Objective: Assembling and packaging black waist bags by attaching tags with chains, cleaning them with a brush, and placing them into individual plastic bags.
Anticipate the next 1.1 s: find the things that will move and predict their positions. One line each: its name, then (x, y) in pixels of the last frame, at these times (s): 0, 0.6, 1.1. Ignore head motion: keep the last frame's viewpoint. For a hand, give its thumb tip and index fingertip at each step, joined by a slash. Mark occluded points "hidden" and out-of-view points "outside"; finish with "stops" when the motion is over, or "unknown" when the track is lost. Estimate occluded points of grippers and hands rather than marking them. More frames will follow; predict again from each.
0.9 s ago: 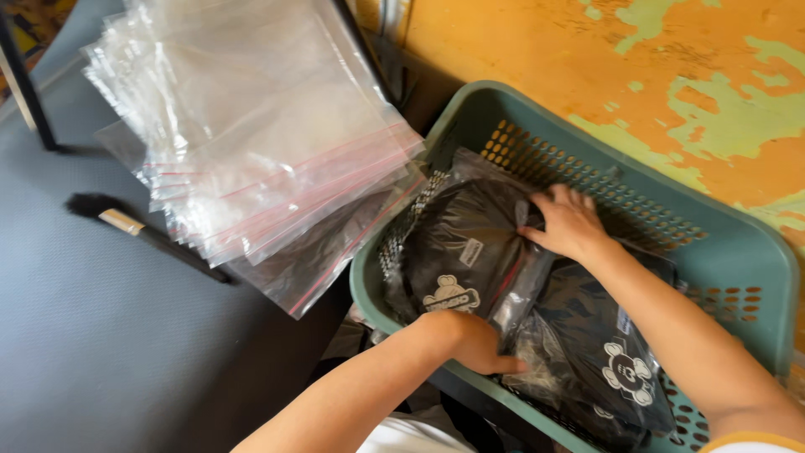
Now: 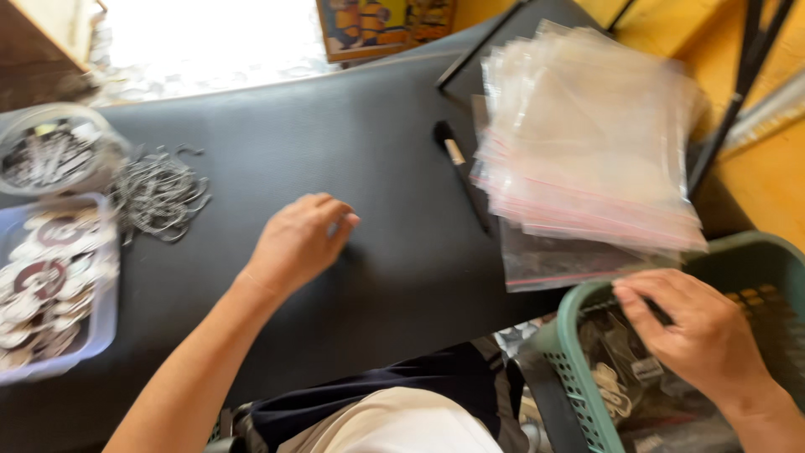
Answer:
left hand: (355, 220)/(350, 217) (292, 213)/(286, 210) (192, 352)/(190, 355)
right hand: (621, 294)/(620, 287) (318, 191)/(317, 183) (343, 185)/(337, 180)

